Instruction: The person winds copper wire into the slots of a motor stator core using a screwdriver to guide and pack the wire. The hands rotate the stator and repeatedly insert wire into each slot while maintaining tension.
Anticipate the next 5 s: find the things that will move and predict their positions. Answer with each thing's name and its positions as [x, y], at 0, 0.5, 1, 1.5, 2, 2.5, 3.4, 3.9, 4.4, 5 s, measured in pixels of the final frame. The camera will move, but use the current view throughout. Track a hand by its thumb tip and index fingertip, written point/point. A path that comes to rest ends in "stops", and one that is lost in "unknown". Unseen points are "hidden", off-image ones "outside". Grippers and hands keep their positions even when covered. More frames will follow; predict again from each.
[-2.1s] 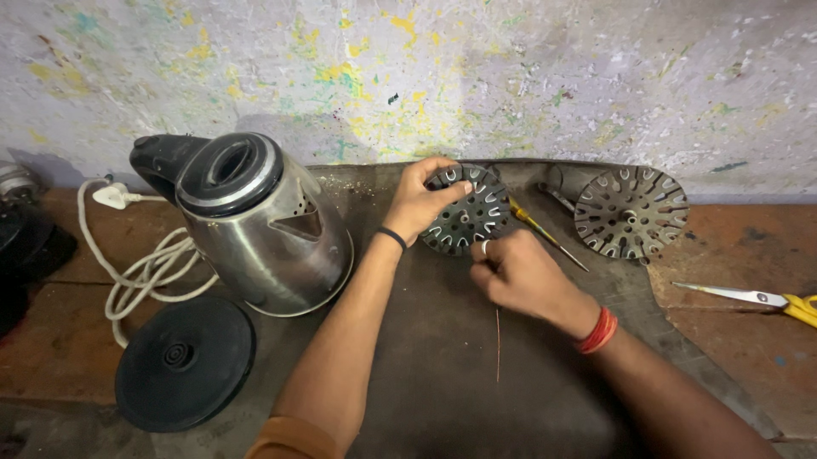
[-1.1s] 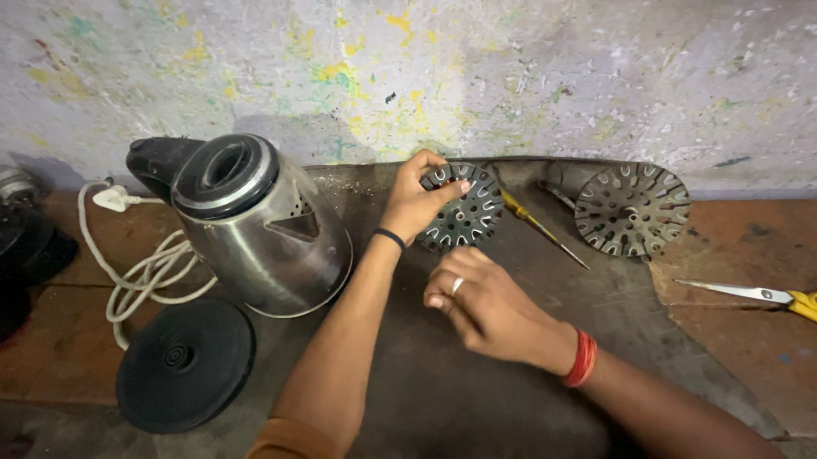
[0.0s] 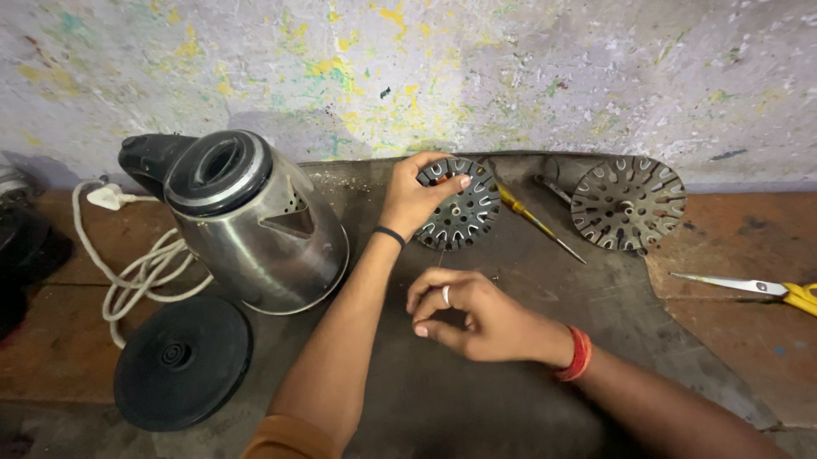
dark slotted motor stator core with shaft: [456, 205] [456, 206] [467, 207] [467, 210] [465, 208] [473, 215] [483, 213] [477, 213] [456, 204] [458, 203]
thin copper wire: [442, 260] [444, 267] [452, 276] [469, 264] [486, 252] [502, 257] [496, 280] [493, 280] [478, 303] [492, 304]
left hand: [467, 181]/[454, 164] [466, 183]/[455, 164] [479, 195]/[470, 170] [472, 206]/[470, 171] [470, 207]/[483, 173] [484, 201]/[489, 185] [490, 216]/[510, 172] [489, 212]/[490, 187] [451, 181]/[452, 176] [450, 178]/[454, 163]
right hand: [421, 336]/[418, 326] [460, 230]/[480, 246] [445, 266]/[446, 267] [447, 315]/[432, 309] [491, 205]/[487, 198] [513, 185]/[512, 186] [513, 179]/[508, 182] [511, 177]/[508, 183] [470, 225]/[480, 239] [463, 263]/[464, 266]

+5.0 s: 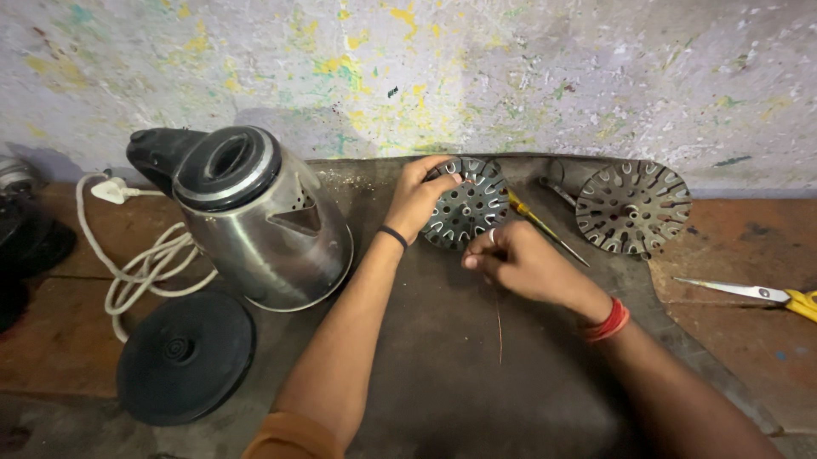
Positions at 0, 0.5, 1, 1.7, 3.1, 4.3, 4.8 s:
dark slotted motor stator core with shaft: [465, 204] [469, 210] [465, 209] [470, 210] [482, 216] [490, 220] [480, 214]
thin copper wire: [498, 306] [485, 332] [421, 326] [467, 348] [510, 252] [507, 278] [498, 281]
left hand: [458, 179]/[462, 164] [460, 187]/[467, 168] [469, 190]/[463, 168] [479, 197]/[469, 176] [486, 207]/[489, 182] [496, 212]/[514, 176] [487, 196]/[485, 187]
right hand: [470, 264]/[470, 267] [458, 283]/[453, 283] [446, 374]/[404, 333] [509, 216]/[491, 249] [512, 207]/[511, 193] [517, 187]/[514, 182] [522, 179]/[515, 181]

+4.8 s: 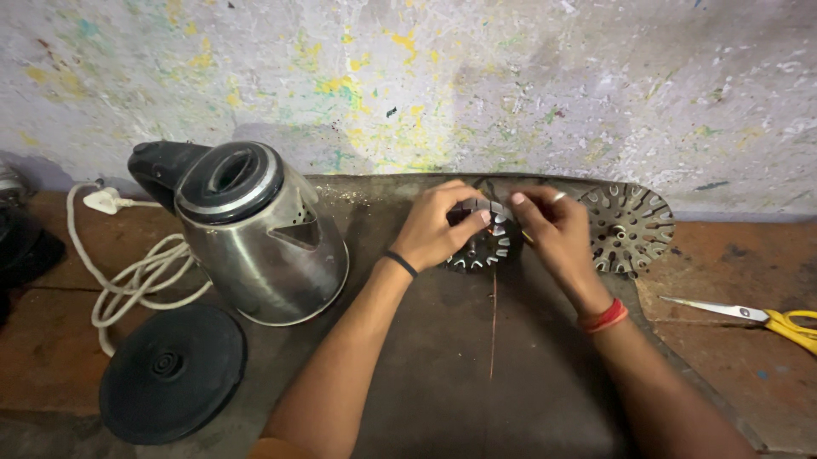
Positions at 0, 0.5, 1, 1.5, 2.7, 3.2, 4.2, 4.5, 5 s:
dark slotted motor stator core with shaft: [477, 233] [468, 231] [470, 231] [461, 226] [456, 224] [459, 229] [483, 241] [488, 241] [475, 236]
thin copper wire: [494, 300] [496, 314] [505, 324] [497, 331] hidden hidden [565, 318] [560, 295] [535, 303]
left hand: [485, 217]/[482, 207] [472, 204]/[469, 203] [483, 209]/[480, 199] [470, 203]/[459, 196] [465, 203]/[455, 187] [467, 205]/[468, 191] [498, 238]/[498, 210] [499, 245]/[508, 193] [486, 230]/[496, 201]
right hand: [518, 200]/[511, 202] [483, 228]/[492, 210] [491, 240]/[491, 228] [481, 254]/[483, 244] [598, 360]/[467, 327] [494, 226]/[489, 251] [512, 209]/[508, 210] [514, 203]/[515, 207] [514, 213]/[518, 216]

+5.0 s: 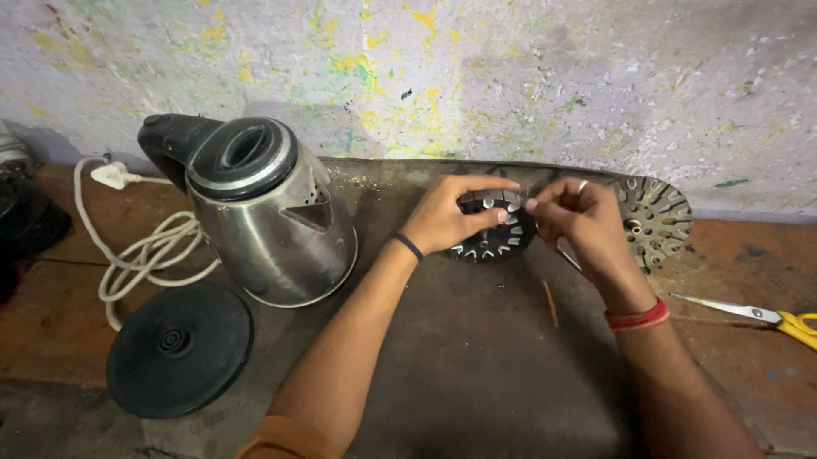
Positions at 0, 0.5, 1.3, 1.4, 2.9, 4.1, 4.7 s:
dark slotted motor stator core with shaft: [492, 226] [478, 216] [475, 214] [476, 216] [478, 215] [478, 219] [482, 221]
yellow-handled screwdriver: [562, 251] [562, 251] [562, 251] hidden hidden [639, 185] [628, 194]
thin copper wire: [549, 296] [547, 305] [548, 315] [546, 313] [499, 305] stops
left hand: [504, 220]/[514, 190] [487, 200]/[484, 185] [477, 200]/[482, 192] [480, 204]/[483, 194] [473, 174]/[486, 170] [482, 195]/[485, 174] [488, 196]/[490, 174]
right hand: [533, 203]/[536, 206] [503, 244]/[512, 261] [500, 234]/[495, 239] [501, 230]/[496, 238] [521, 228]/[535, 227] [551, 189]/[557, 181] [532, 196]/[542, 193]

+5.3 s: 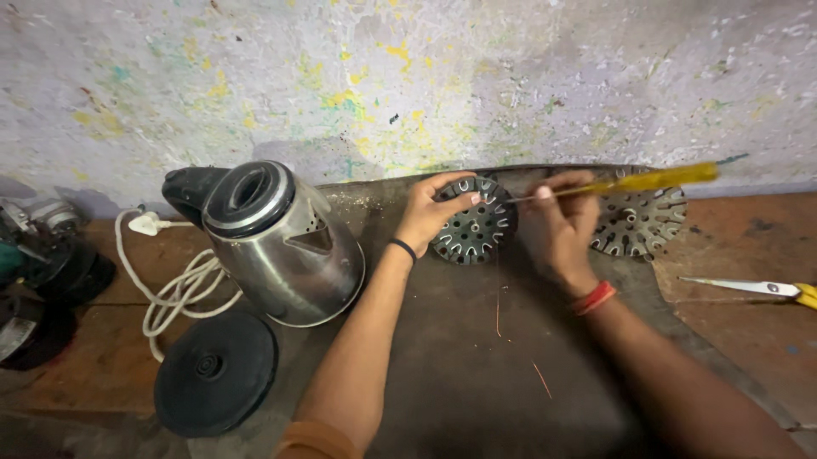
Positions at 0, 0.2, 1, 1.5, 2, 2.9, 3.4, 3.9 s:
dark slotted motor stator core with shaft: [472, 221] [465, 223] [468, 219] [471, 225] [480, 227] [491, 236] stops
yellow-handled screwdriver: [613, 186] [550, 174] [524, 241] stops
thin copper wire: [498, 300] [498, 300] [503, 307] [450, 304] [484, 293] [533, 277] [529, 277] [522, 282]
left hand: [477, 200]/[475, 180] [465, 201]/[464, 180] [475, 201]/[471, 178] [481, 207]/[478, 184] [499, 233]/[497, 199] [500, 224]/[512, 194] [502, 242]/[506, 205] [500, 240]/[510, 205]
right hand: [540, 188]/[550, 184] [552, 200]/[553, 195] [460, 264]/[457, 263] [447, 370]/[425, 353] [498, 226]/[503, 230] [526, 191]/[523, 204] [524, 195]/[523, 203] [524, 201]/[520, 205]

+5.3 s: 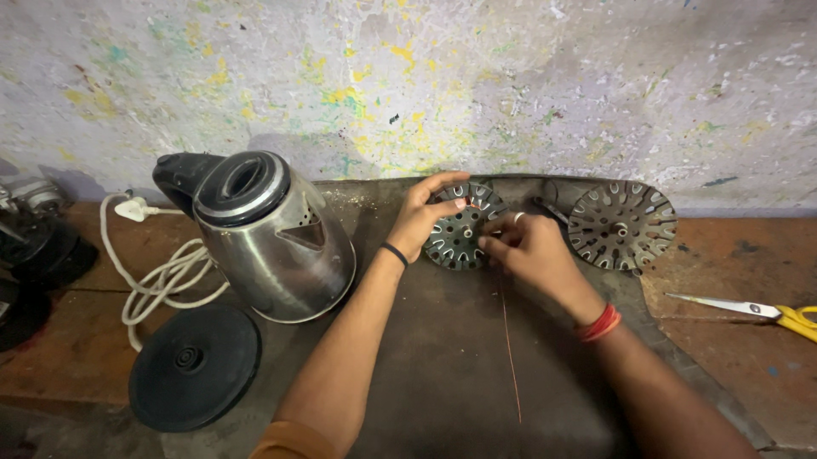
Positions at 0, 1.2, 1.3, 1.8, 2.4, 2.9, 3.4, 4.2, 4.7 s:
dark slotted motor stator core with shaft: [465, 227] [464, 227] [460, 226] [460, 226] [461, 226] [461, 227] [466, 234] [436, 244] [437, 247]
yellow-handled screwdriver: [536, 248] [536, 248] [536, 248] [536, 248] [536, 248] [536, 248] [536, 248] [506, 234] [511, 238]
thin copper wire: [507, 325] [509, 330] [509, 333] [519, 334] [523, 343] [495, 348] [498, 359] hidden hidden
left hand: [462, 205]/[467, 177] [470, 206]/[468, 180] [468, 207]/[465, 181] [461, 206]/[460, 183] [466, 201]/[460, 181] [465, 204]/[454, 186] [471, 216]/[462, 192] [450, 197]/[458, 191] [458, 207]/[476, 194]
right hand: [485, 240]/[487, 233] [480, 238]/[477, 221] [479, 236]/[481, 213] [480, 254]/[477, 253] [472, 270]/[470, 271] [452, 294]/[452, 294] [447, 312]/[445, 312] [509, 223]/[516, 228] [510, 272]/[535, 271]

